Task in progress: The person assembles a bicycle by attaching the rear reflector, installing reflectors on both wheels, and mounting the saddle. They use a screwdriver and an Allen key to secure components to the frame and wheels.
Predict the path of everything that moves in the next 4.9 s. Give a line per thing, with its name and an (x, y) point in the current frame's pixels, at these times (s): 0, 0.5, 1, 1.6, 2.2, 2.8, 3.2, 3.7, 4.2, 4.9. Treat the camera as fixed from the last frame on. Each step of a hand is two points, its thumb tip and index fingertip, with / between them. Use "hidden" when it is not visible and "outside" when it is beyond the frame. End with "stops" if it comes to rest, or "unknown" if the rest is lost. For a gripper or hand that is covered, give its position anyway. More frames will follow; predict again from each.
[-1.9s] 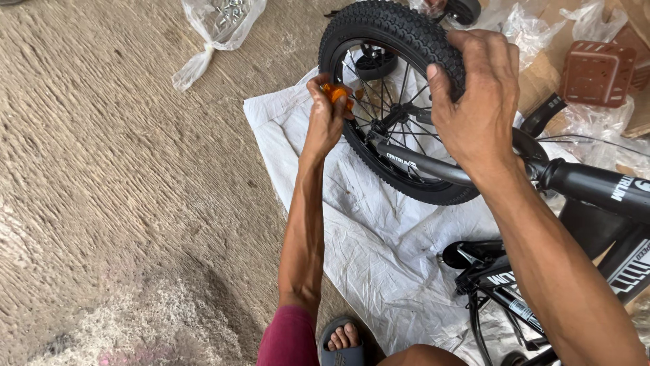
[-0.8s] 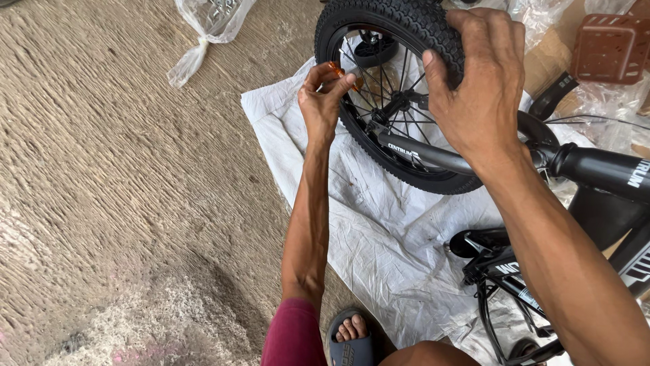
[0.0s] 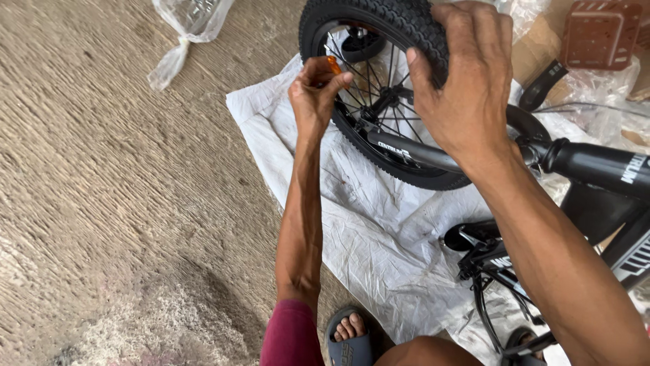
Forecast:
clear plastic bag of reflector parts: hidden hidden hidden hidden hidden hidden hidden (553, 167) (553, 167) (558, 149)
left hand: (352, 75)/(338, 64) (346, 71)/(334, 61) (355, 93)/(342, 67) (350, 77)/(333, 55) (349, 76)/(337, 48) (348, 76)/(340, 52) (336, 95)/(302, 64) (446, 235)/(449, 226) (579, 328)/(595, 312) outside
right hand: (418, 58)/(437, 15) (417, 56)/(436, 19) (412, 59)/(436, 17) (414, 64)/(437, 18) (410, 62)/(435, 15) (407, 62)/(433, 15) (401, 50)/outside outside/(510, 359) (589, 207)/(589, 189) (512, 160)/(513, 151)

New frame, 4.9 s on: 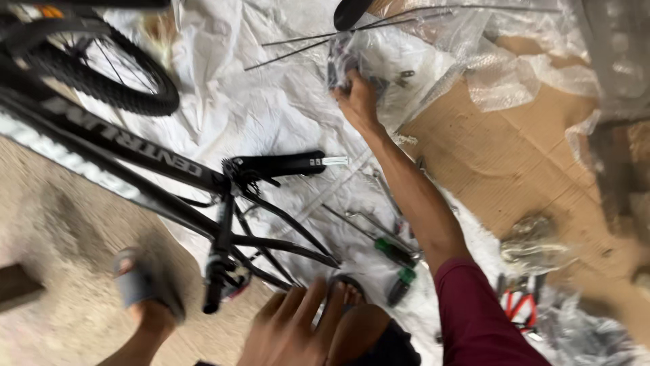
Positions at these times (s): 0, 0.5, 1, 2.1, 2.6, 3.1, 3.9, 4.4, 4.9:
orange spoke reflector: hidden hidden hidden hidden (447, 176) outside outside outside (552, 289)
bicycle rear wheel with sprocket: hidden hidden hidden hidden outside outside outside (514, 267) (446, 215)
clear plastic bag of reflector parts: (348, 63) (355, 72) (363, 68) (371, 66) stops
left hand: (334, 309)/(329, 288) (337, 87)/(332, 67) (358, 88)/(353, 78) (357, 68)/(343, 72) (352, 66)/(335, 55) unknown
right hand: (330, 85)/(338, 75) (347, 106)/(341, 97) (356, 103)/(350, 87) (350, 99)/(354, 95) (462, 192)/(470, 194) outside outside outside (443, 304)/(452, 295)

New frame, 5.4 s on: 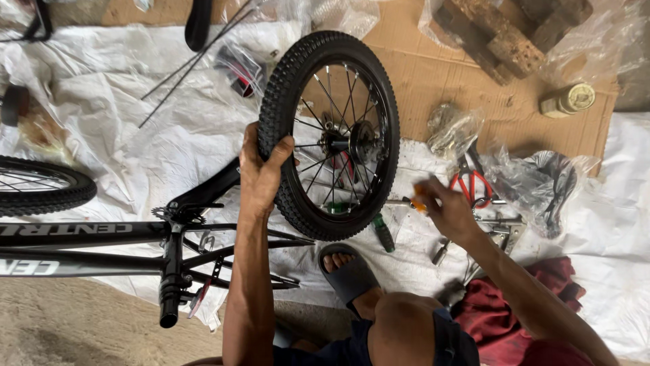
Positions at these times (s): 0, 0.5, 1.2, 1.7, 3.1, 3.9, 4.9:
orange spoke reflector: (419, 202) (345, 174) (340, 171) (329, 180) (332, 176) hidden (461, 51)
bicycle rear wheel with sprocket: (330, 137) (332, 138) (331, 138) (331, 138) (333, 140) (408, 98) (433, 31)
left hand: (292, 138)/(279, 126) (299, 144)/(283, 128) (301, 139)/(288, 126) (298, 140)/(287, 128) (299, 144)/(286, 135) outside (220, 332)/(206, 324)
right hand: (421, 198)/(418, 184) (337, 190)/(341, 155) (335, 187)/(332, 153) (321, 194)/(331, 169) (322, 184)/(333, 168) (419, 122)/(441, 100) (498, 62)/(515, 53)

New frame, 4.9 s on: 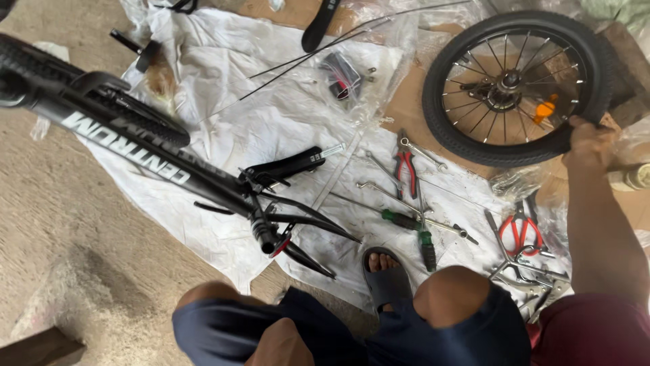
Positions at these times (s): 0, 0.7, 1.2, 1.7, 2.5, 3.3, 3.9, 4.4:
clear plastic bag of reflector parts: (340, 76) (338, 73) (335, 70) (329, 65) (333, 64) (327, 56) (327, 62) (327, 62)
white reflector with black clamp: hidden hidden hidden hidden hidden (316, 97) (346, 101) (368, 129)
left hand: (293, 280)/(281, 270) (346, 95)/(346, 84) (331, 83)/(332, 76) (326, 75)/(332, 63) (332, 84)/(330, 81) (321, 92)/(313, 72) (328, 92)/(345, 83) (348, 134)/(352, 108)
right hand: (571, 129)/(590, 125) (353, 93)/(352, 77) (364, 101)/(358, 81) (340, 97)/(348, 80) (338, 89)/(336, 86) (337, 72)/(340, 67) (376, 109)/(375, 97) (372, 159)/(376, 148)

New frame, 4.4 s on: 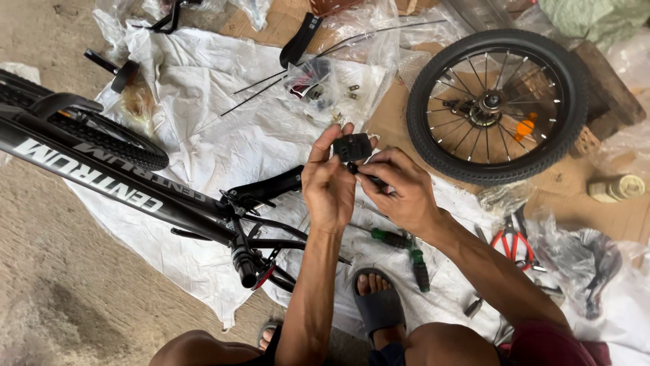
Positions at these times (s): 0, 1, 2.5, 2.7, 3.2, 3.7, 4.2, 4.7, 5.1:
white reflector with black clamp: (352, 149) (367, 172) (377, 181) (381, 159) (372, 165) (360, 154) stops
green-handled screwdriver: (417, 258) (417, 258) (415, 178) (428, 170) (409, 179) (438, 208) (435, 232) (434, 232) (433, 226)
left hand: (333, 155)/(336, 129) (362, 165)/(363, 147) (369, 180)/(369, 170) (379, 180)/(377, 169) (380, 179)/(385, 171) (352, 165)/(366, 163) (343, 162)/(354, 162) stops
right hand: (358, 180)/(362, 169) (384, 192)/(378, 160) (393, 179)/(395, 171) (405, 164)/(404, 166) (396, 169)/(390, 171) (426, 216)/(427, 208) (440, 249)/(443, 220) (440, 247)/(436, 221) (438, 235)/(432, 211)

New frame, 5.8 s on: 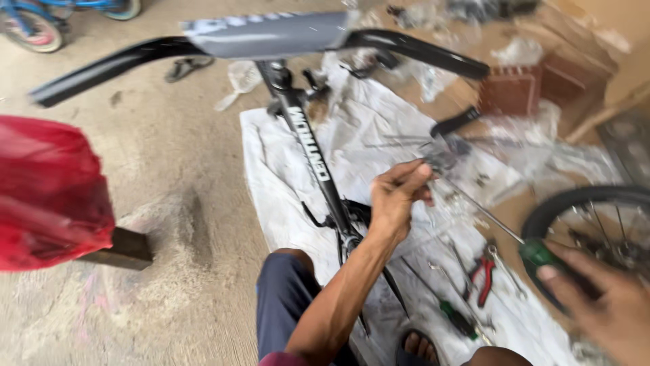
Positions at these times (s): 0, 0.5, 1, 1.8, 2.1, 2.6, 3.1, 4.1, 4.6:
white reflector with black clamp: (437, 157) (327, 158) (284, 167) (287, 177) (297, 178) (294, 189) (288, 190) (430, 224) (420, 190)
green-handled screwdriver: (534, 252) (414, 223) (362, 221) (358, 211) (340, 218) (316, 238) (323, 266) (491, 354) (493, 342)
left hand: (424, 170)/(428, 165) (319, 174)/(326, 167) (274, 181)/(284, 174) (272, 191)/(289, 182) (285, 196)/(296, 185) (285, 202)/(298, 196) (289, 209)/(295, 202) (422, 253)/(421, 243) (416, 193)/(406, 187)
right hand: (545, 271)/(541, 251) (443, 256)/(443, 213) (396, 230)/(399, 210) (389, 223)/(403, 211) (385, 245)/(390, 213) (366, 261)/(366, 233) (363, 283)/(363, 265) (481, 357)/(496, 353) (478, 264)/(482, 256)

